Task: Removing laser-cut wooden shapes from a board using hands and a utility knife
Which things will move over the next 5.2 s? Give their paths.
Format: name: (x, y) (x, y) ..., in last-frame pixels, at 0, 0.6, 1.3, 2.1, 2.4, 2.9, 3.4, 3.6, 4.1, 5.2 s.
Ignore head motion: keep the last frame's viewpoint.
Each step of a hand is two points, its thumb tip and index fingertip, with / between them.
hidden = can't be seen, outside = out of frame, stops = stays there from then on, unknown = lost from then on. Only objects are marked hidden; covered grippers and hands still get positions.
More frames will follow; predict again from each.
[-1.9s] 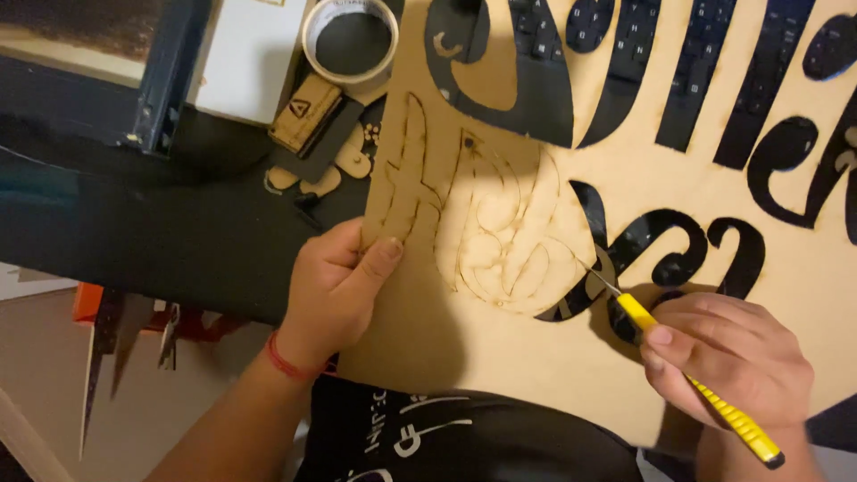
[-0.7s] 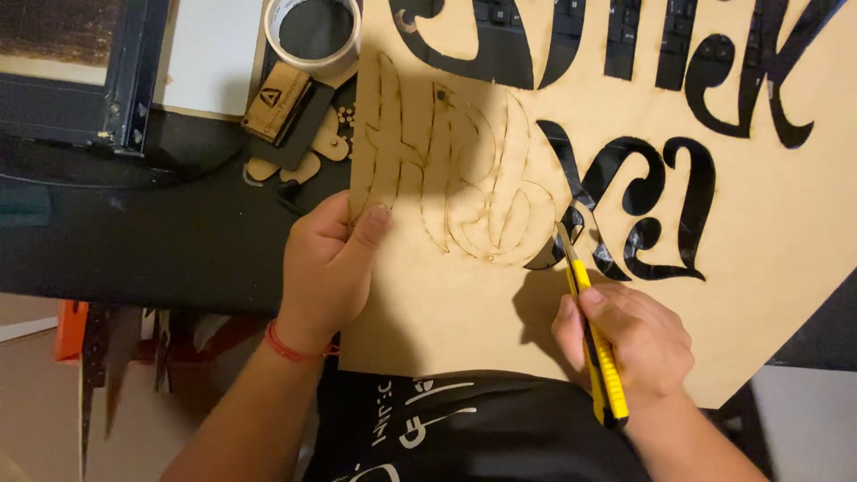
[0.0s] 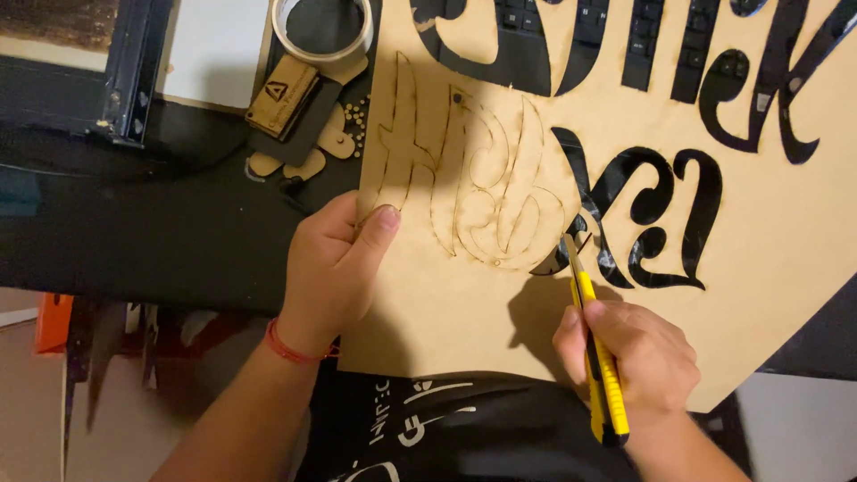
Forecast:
yellow utility knife: (596, 345) (581, 354) (564, 362) (555, 360) (549, 361) (547, 363) (700, 338) (653, 351) (631, 339) (656, 297)
left hand: (385, 218)/(372, 250) (387, 218)/(375, 250) (388, 218)/(375, 251) (387, 218)/(373, 253) (387, 217)/(375, 251) (386, 218)/(381, 244) (388, 216)/(377, 249) (391, 215)/(387, 241) (391, 214)/(390, 237) (388, 218)/(373, 249)
right hand: (572, 311)/(593, 313) (563, 310)/(581, 321) (545, 324)/(566, 332) (521, 328)/(558, 341) (512, 329)/(552, 335) (511, 333)/(555, 341) (654, 344)/(663, 322) (618, 348)/(617, 328) (586, 325)/(593, 309) (597, 281)/(613, 279)

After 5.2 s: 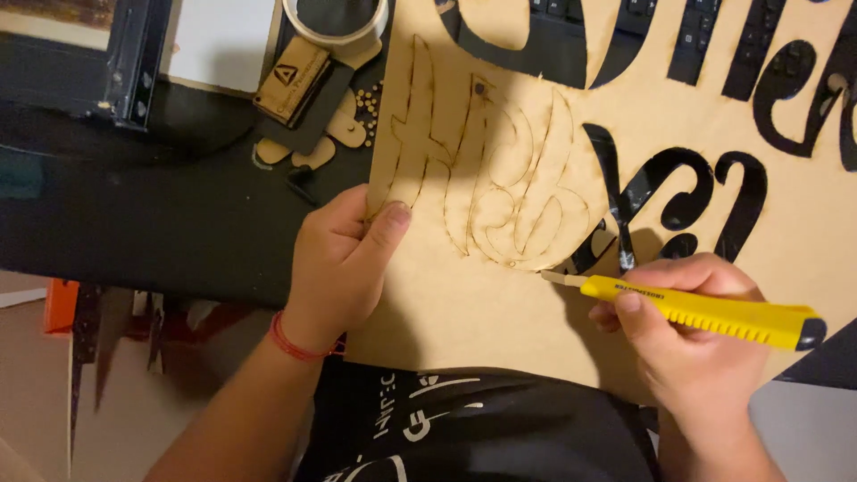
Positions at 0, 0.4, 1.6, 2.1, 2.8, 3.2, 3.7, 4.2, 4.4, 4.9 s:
yellow utility knife: (683, 308) (702, 290) hidden (679, 366) (629, 354) (625, 352) (626, 351) (618, 354) stops
left hand: (397, 210)/(380, 242) (398, 210)/(388, 237) (393, 213)/(383, 240) (399, 207)/(399, 225) (390, 198)/(393, 228) (392, 199)/(393, 232) (400, 208)/(389, 237) (403, 207)/(393, 238) (401, 208)/(392, 237) (401, 207)/(405, 222)

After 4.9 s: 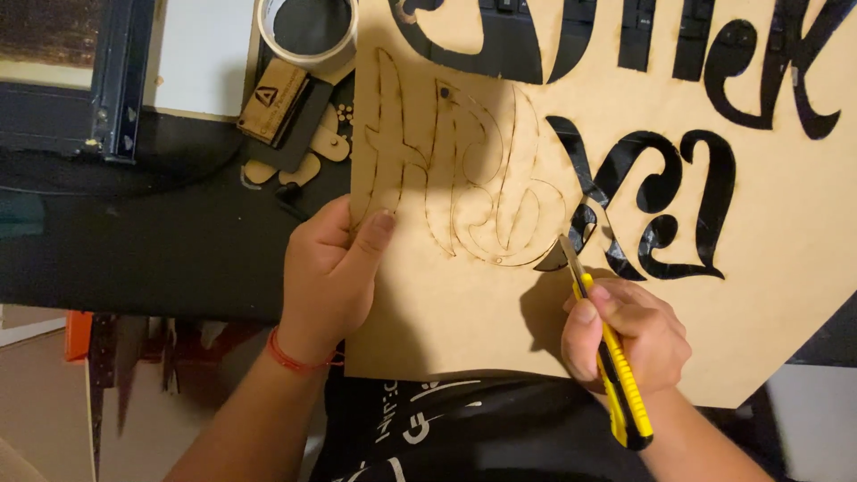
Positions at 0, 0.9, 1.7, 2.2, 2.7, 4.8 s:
yellow utility knife: (609, 348) (611, 355) (562, 314) (596, 344) (571, 349) (566, 241)
left hand: (383, 216)/(390, 231) (386, 219)/(372, 252) (388, 221)/(362, 257) (391, 230)/(373, 243) (396, 236)/(399, 222) (400, 227)/(348, 255)
right hand: (591, 298)/(599, 304) (579, 334)/(582, 312) (545, 292)/(546, 278) (567, 328)/(567, 309) (527, 350)/(535, 319) (558, 239)/(559, 195)

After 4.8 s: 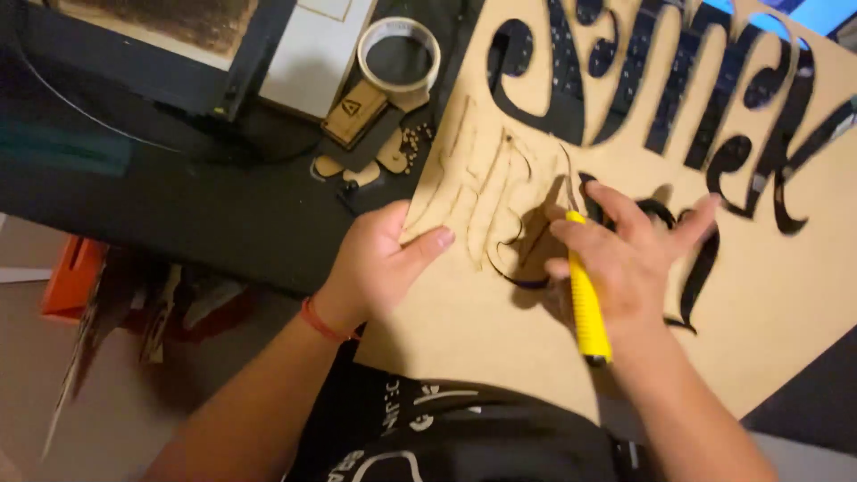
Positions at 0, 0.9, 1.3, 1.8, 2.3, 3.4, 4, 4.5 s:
laser-cut wooden board with lettering: (633, 187) (635, 189) (634, 190) (631, 191) (637, 195) (628, 195) (637, 196) (610, 207)
yellow utility knife: (583, 274) (629, 290) (621, 287) (613, 304) (632, 344) (578, 355) (597, 356) (594, 346)
left hand: (445, 235)/(397, 249) (449, 233)/(399, 247) (450, 235)/(387, 244) (450, 236)/(387, 246) (446, 238)/(441, 233) (455, 250)/(468, 230) (444, 237)/(475, 223) (459, 246)/(491, 211)
right hand: (577, 270)/(582, 236) (610, 237)/(620, 229) (602, 235)/(606, 231) (596, 252)/(598, 245) (608, 298)/(614, 293) (529, 321)/(532, 313) (546, 331)/(547, 320) (546, 315)/(548, 306)

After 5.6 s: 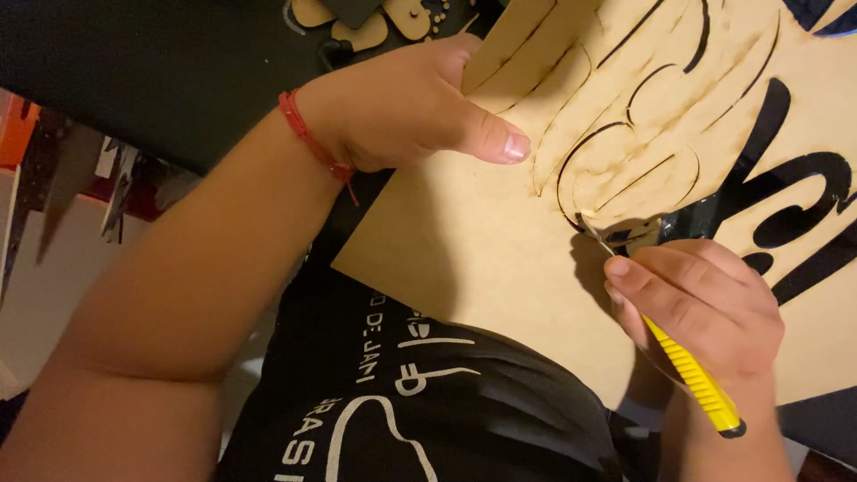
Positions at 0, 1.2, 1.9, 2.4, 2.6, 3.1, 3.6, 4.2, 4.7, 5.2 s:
laser-cut wooden board with lettering: (817, 131) (831, 125) (841, 122) (833, 124) (842, 122) (846, 121) (853, 125) outside outside (834, 128)
yellow utility knife: (668, 340) (691, 344) (683, 338) (800, 346) (853, 381) (759, 364) (683, 344) (659, 310) (685, 314) (737, 367)
left hand: (518, 151)/(573, 111) (507, 155)/(545, 127) (512, 154)/(556, 111) (517, 152)/(551, 113) (517, 147)/(558, 112) (519, 148)/(557, 105) (525, 154)/(571, 116) (473, 151)/(545, 146) (484, 133)/(517, 148) (482, 143)/(539, 148)
right hand: (609, 280)/(618, 273) (647, 266)/(647, 254) (652, 270)/(647, 254) (759, 237)/(742, 212) (832, 293)/(838, 257) (722, 293)/(729, 274) (641, 264)/(645, 250) (622, 252)/(643, 226) (660, 261)/(670, 218) (701, 314)/(714, 282)

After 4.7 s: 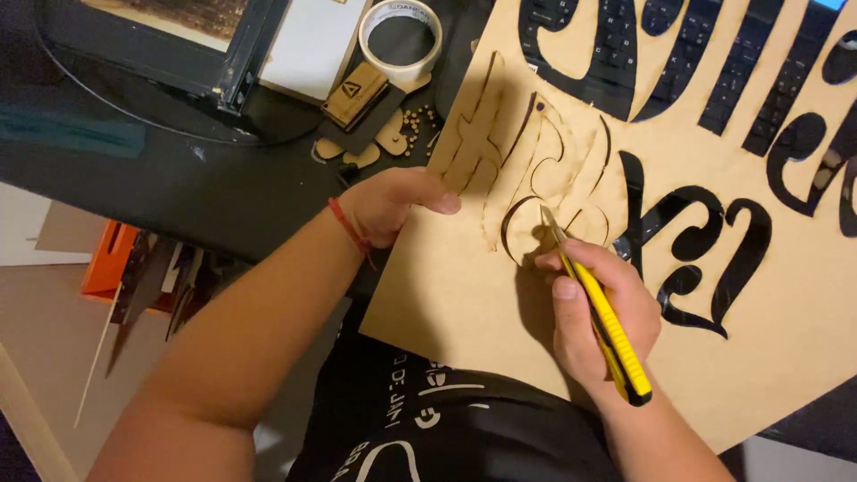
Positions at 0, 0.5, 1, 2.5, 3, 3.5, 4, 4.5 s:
yellow utility knife: (599, 311) (658, 348) (611, 338) (687, 332) (629, 367) (628, 380) (632, 385) (672, 313)
left hand: (444, 212)/(469, 218) (444, 219)/(492, 214) (448, 221)/(489, 216) (480, 103)/(503, 125) (481, 109)/(521, 123) (483, 111)/(533, 121) (487, 110)/(533, 122) (482, 115)/(533, 119)
right hand: (572, 277)/(573, 247) (621, 312)/(631, 288) (570, 284)/(564, 273) (659, 293)/(665, 269) (599, 317)/(592, 300) (595, 319)/(580, 300) (602, 325)/(591, 304) (645, 251)/(659, 245)

